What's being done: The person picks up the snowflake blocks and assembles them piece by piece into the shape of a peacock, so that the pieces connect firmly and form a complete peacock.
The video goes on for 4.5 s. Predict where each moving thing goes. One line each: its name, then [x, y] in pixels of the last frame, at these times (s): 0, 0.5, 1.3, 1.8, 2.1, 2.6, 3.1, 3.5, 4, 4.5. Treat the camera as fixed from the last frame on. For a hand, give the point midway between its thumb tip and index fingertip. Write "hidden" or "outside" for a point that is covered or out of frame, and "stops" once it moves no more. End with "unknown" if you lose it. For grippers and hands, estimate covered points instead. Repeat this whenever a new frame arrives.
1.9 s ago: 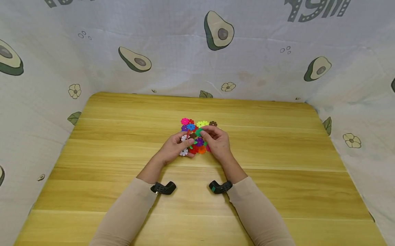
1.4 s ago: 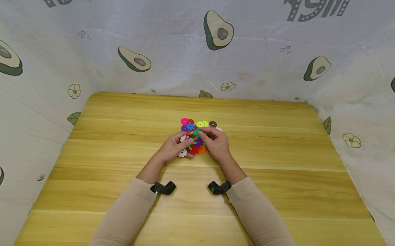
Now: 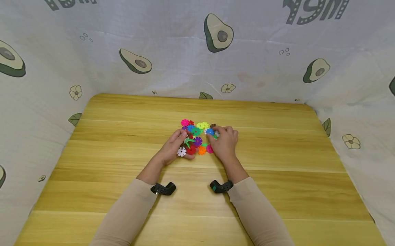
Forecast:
multicolored snowflake block assembly: [190, 142] [192, 147] [192, 149] [193, 148] [190, 141] [186, 135] [189, 139] [191, 143] [190, 142] [189, 139]
teal green snowflake block: [196, 132] [202, 140] [202, 143] [202, 144] [197, 132] [189, 124] [188, 128] [190, 131] [189, 130] [186, 129]
light blue snowflake block: [210, 131] [206, 129] [198, 133] [196, 134] [188, 126] [178, 121] [176, 131] [180, 133] [179, 134] [176, 133]
white snowflake block: hidden [211, 142] [211, 142] [211, 142] [211, 142] [214, 140] [213, 132] [206, 132] [204, 133] [202, 131]
left hand: [195, 135] [201, 139] [203, 142] [202, 142] [198, 136] [193, 131] [197, 136] stops
right hand: [217, 132] [216, 127] [208, 132] [207, 132] [216, 126] [217, 141] [216, 132] [215, 130] [212, 132] [223, 123]

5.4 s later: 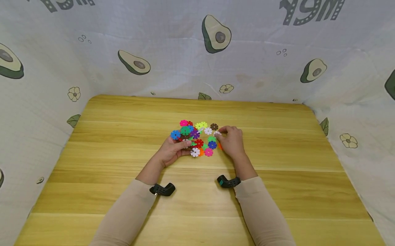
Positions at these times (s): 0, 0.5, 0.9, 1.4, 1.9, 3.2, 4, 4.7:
light blue snowflake block: [175, 135] [176, 131] [182, 127] [182, 127] [182, 127] [174, 128] [173, 132] [172, 131]
white snowflake block: [201, 131] [203, 136] [205, 140] [202, 142] [202, 143] [197, 131] stops
white snowflake block: [217, 133] [217, 132] [207, 132] [203, 135] [200, 137] [194, 128] stops
brown snowflake block: [214, 126] [214, 126] [214, 126] [214, 126] [214, 126] [213, 128] [212, 131] [201, 135]
right hand: [225, 133] [223, 132] [216, 131] [212, 135] [209, 137] [219, 131] [219, 132] [208, 137]

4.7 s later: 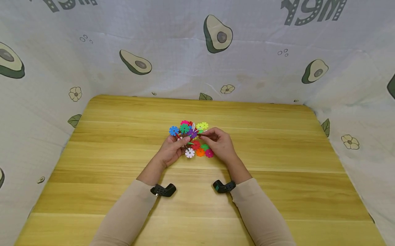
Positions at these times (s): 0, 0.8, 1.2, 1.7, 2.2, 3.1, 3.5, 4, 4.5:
multicolored snowflake block assembly: [186, 139] [187, 138] [182, 132] [184, 132] [184, 134] [185, 133] [183, 130] stops
teal green snowflake block: [184, 128] [186, 128] [176, 123] [177, 125] [179, 125] [180, 125] [176, 123] stops
white snowflake block: [196, 130] [192, 123] [190, 119] [192, 120] [193, 121] [195, 120] [190, 117] stops
white snowflake block: [193, 126] [188, 121] [185, 118] [187, 119] [187, 120] [189, 119] [184, 116] [183, 117] [181, 117]
brown snowflake block: [202, 135] [202, 134] [193, 123] [195, 125] [197, 125] [198, 124] [195, 123] [192, 122] [191, 121]
orange snowflake block: [201, 152] [201, 152] [200, 152] [205, 138] [205, 132] [203, 132] [201, 129] stops
green snowflake block: [205, 147] [205, 147] [205, 147] [205, 147] [205, 147] [205, 147] [205, 147] [209, 141] [208, 134]
left hand: [196, 136] [196, 135] [190, 130] [192, 131] [194, 132] [195, 131] [192, 129] stops
right hand: [209, 137] [207, 136] [208, 151] [210, 141] [212, 134] [211, 133] [213, 135] [212, 142] [213, 135]

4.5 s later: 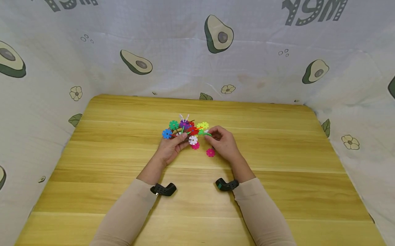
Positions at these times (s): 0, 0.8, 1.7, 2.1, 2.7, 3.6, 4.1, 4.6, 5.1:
multicolored snowflake block assembly: [182, 131] [187, 137] [187, 137] [185, 134] [183, 132] [183, 132] [183, 132] [184, 134] [180, 131]
teal green snowflake block: [174, 125] [181, 129] [181, 128] [177, 127] [176, 126] [175, 127] [175, 127] [176, 128] [172, 126]
white snowflake block: [188, 118] [197, 124] [196, 125] [192, 121] [189, 119] [187, 119] [188, 119] [189, 120] [183, 118]
white snowflake block: [181, 118] [191, 123] [191, 124] [186, 120] [184, 119] [182, 119] [182, 119] [183, 121] [177, 118]
orange snowflake block: [199, 128] [207, 139] [206, 141] [203, 134] hidden hidden hidden [200, 131] [196, 128]
green snowflake block: [208, 134] [203, 133] [203, 135] [199, 130] [197, 126] [196, 126] [196, 126] [196, 128] hidden
dark blue snowflake block: [215, 145] [215, 145] [215, 145] [215, 145] [216, 143] [202, 133] [202, 136] [201, 136] [204, 131]
left hand: [192, 131] [198, 135] [198, 136] [196, 133] [194, 132] [195, 132] [195, 132] [197, 134] [191, 132]
right hand: [213, 136] [214, 131] [212, 133] [220, 131] [222, 144] [210, 136] [208, 137] [208, 138] [212, 132]

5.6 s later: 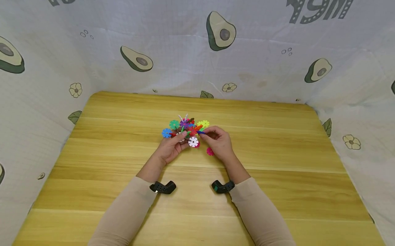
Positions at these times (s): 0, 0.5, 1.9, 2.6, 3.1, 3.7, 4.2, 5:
multicolored snowflake block assembly: [182, 131] [184, 133] [186, 134] [189, 144] stops
teal green snowflake block: [174, 124] [176, 127] [185, 121] [196, 133] stops
light blue snowflake block: [167, 133] [168, 135] [174, 120] [188, 127] stops
white snowflake block: [186, 117] [189, 120] [198, 128] [203, 146] stops
white snowflake block: [180, 118] [183, 120] [195, 124] [203, 140] stops
orange snowflake block: [199, 128] hidden [196, 144] [191, 158] [192, 159] stops
green snowflake block: hidden hidden [198, 139] [196, 156] stops
dark blue snowflake block: [201, 133] [202, 135] [193, 148] [186, 159] [187, 161] stops
pink snowflake block: [197, 144] hidden [208, 127] [205, 129] [204, 133] [205, 133] hidden hidden
left hand: [195, 130] [197, 133] [193, 128] [199, 136] stops
right hand: [209, 134] [208, 135] [215, 128] [214, 128] [212, 131] [212, 130] [217, 132] [215, 133]

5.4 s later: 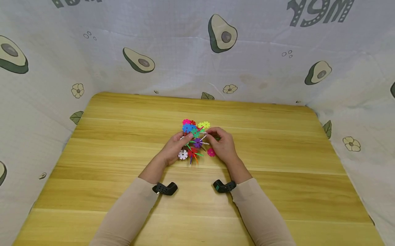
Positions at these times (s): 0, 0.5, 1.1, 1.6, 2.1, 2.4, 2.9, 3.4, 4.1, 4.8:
teal green snowflake block: [196, 133] [195, 132] [195, 133] [196, 134] [195, 134] [196, 135] [193, 132] [197, 135] [199, 141] [199, 143]
light blue snowflake block: [187, 128] [186, 128] [187, 128] [188, 128] [187, 128] [188, 129] [186, 127] [189, 129] [193, 132] [193, 133]
white snowflake block: [205, 143] [205, 143] [205, 144] [205, 145] [205, 145] [205, 146] [204, 143] [205, 147] [204, 157] [203, 158]
white snowflake block: [204, 138] [203, 137] [203, 139] [204, 139] [203, 139] [204, 140] [202, 138] [205, 141] [205, 150] [204, 151]
brown snowflake block: [203, 148] [203, 148] [203, 149] [203, 150] [203, 150] [203, 151] [202, 149] [203, 152] [200, 161] [199, 162]
orange snowflake block: [196, 159] [195, 157] [195, 159] [196, 160] [195, 160] [195, 162] [195, 158] [195, 160] [191, 167] [189, 169]
green snowflake block: [199, 154] [199, 154] [199, 155] [199, 156] [198, 156] [198, 157] [197, 153] [198, 157] [195, 164] [193, 165]
dark blue snowflake block: [191, 161] [190, 160] [190, 161] [190, 162] [189, 163] [190, 164] [190, 160] [190, 162] [185, 167] [183, 167]
white snowflake block: [204, 133] [203, 132] [202, 131] [202, 132] [203, 133] [203, 134] [201, 133] [204, 136] [205, 144] [205, 147]
light green snowflake block: [218, 138] [218, 138] [218, 138] [218, 138] [218, 138] [218, 138] [218, 138] [216, 136] [204, 133] [203, 135]
left hand: [200, 135] [199, 134] [200, 134] [200, 134] [200, 135] [201, 136] [198, 134] [201, 137] [203, 143] [203, 143]
right hand: [213, 134] [212, 134] [213, 133] [211, 134] [212, 135] [212, 135] [224, 133] [224, 136] [214, 132] [213, 133]

